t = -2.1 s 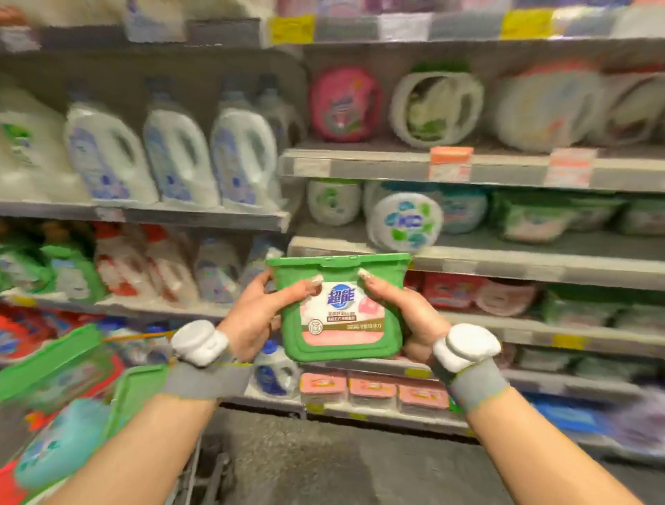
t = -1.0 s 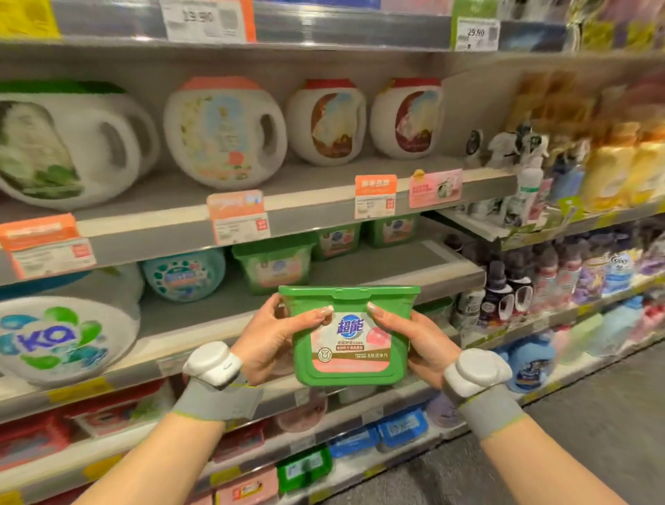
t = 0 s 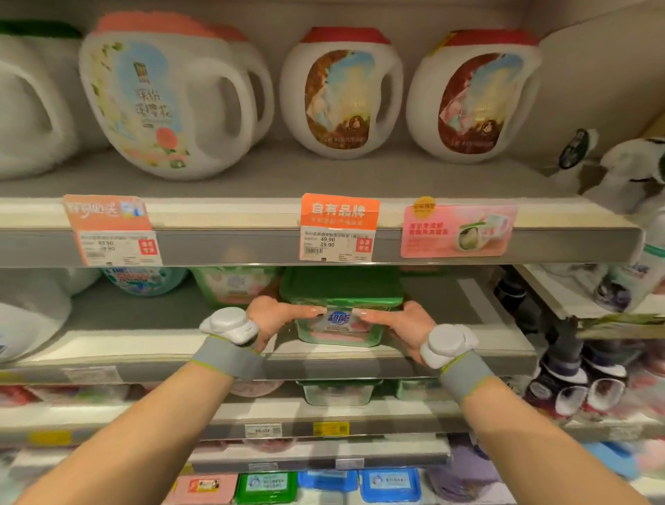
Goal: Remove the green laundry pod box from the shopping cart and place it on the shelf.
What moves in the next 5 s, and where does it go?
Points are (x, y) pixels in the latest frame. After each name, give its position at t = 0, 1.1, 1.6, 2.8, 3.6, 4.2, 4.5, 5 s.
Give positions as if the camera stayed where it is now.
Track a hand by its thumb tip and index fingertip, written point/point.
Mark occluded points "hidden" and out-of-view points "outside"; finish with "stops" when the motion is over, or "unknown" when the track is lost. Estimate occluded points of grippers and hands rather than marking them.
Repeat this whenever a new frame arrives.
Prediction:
green laundry pod box with pink label: (341, 308) (340, 282) stops
left hand: (326, 311)/(309, 307) (316, 273)/(313, 276) (255, 303)/(256, 296) unknown
right hand: (353, 316)/(358, 307) (380, 263)/(378, 268) (295, 292)/(296, 293) unknown

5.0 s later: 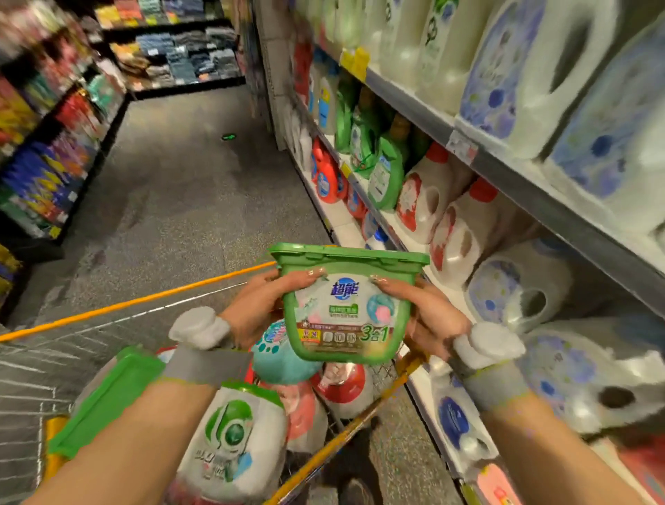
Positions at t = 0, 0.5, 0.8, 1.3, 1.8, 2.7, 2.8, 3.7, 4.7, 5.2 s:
green 3-in-1 laundry pod box: (347, 303) outside hidden hidden hidden hidden hidden hidden hidden hidden
left hand: (321, 284)/(327, 276) outside/(469, 413) unknown
right hand: (377, 293)/(364, 280) outside unknown

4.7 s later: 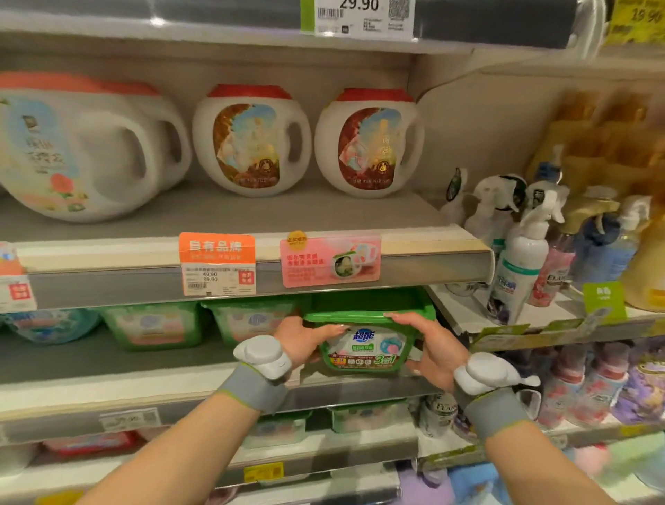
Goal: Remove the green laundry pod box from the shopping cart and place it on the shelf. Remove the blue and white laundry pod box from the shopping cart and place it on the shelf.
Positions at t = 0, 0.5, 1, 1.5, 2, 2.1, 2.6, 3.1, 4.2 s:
green 3-in-1 laundry pod box: (366, 335) (370, 329) (370, 330) (374, 329) (365, 315) (364, 314) (364, 313) (358, 307) (358, 307)
left hand: (343, 327)/(336, 324) (358, 322)/(339, 321) (358, 323)/(328, 320) (365, 322)/(335, 318) (356, 321)/(332, 305) (353, 322)/(330, 303) (344, 325)/(315, 307) (313, 351)/(311, 343) unknown
right hand: (391, 316)/(384, 314) (389, 315)/(379, 311) (386, 312)/(377, 309) (391, 312)/(383, 308) (387, 293)/(395, 296) (386, 295)/(393, 297) (361, 304)/(384, 296) (393, 336)/(397, 328) unknown

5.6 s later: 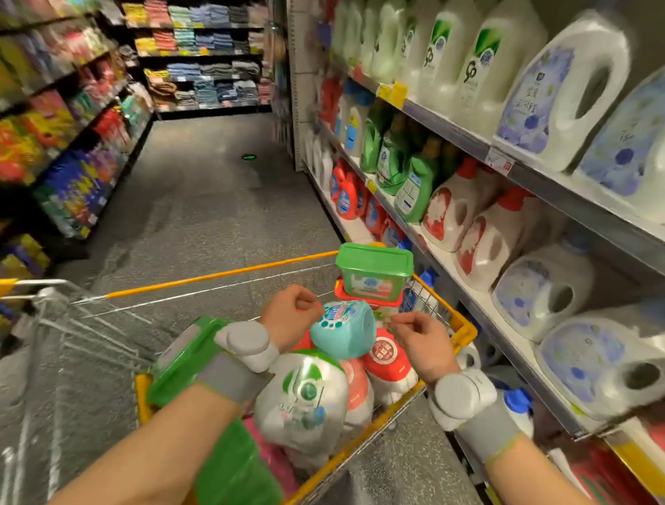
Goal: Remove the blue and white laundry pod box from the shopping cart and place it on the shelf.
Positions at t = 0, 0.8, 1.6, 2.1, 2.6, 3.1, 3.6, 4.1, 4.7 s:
green laundry pod box with pink label: (374, 272) (374, 264) (404, 270) outside hidden hidden hidden hidden hidden
left hand: (324, 309)/(318, 302) (363, 283)/(349, 263) (398, 255)/(386, 247) outside unknown
right hand: (392, 325)/(387, 322) (385, 291)/(393, 270) (421, 256)/(433, 256) outside unknown

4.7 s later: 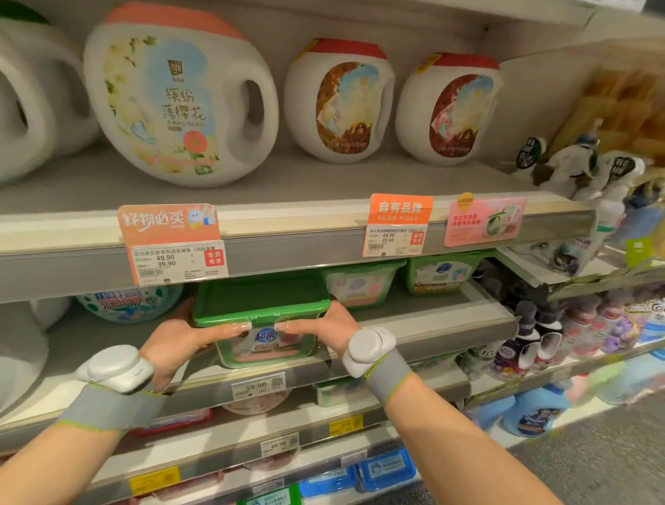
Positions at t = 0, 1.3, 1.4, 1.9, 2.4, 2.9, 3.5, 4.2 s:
left hand: (246, 334)/(237, 321) (209, 307)/(198, 313) (196, 310)/(182, 318) outside unknown
right hand: (281, 330)/(286, 313) (337, 294)/(330, 314) (336, 304)/(331, 315) (273, 489)/(265, 472) unknown

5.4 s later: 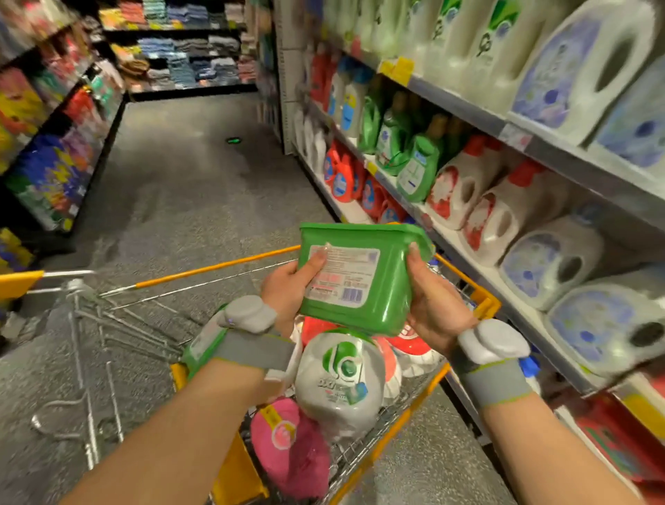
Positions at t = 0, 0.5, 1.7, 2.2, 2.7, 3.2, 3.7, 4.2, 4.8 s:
green laundry pod box with pink label: (359, 276) (538, 236) hidden hidden hidden hidden hidden hidden hidden
left hand: (331, 244)/(333, 263) (573, 202)/(560, 227) unknown
right hand: (405, 247)/(379, 250) (550, 222)/(551, 205) unknown

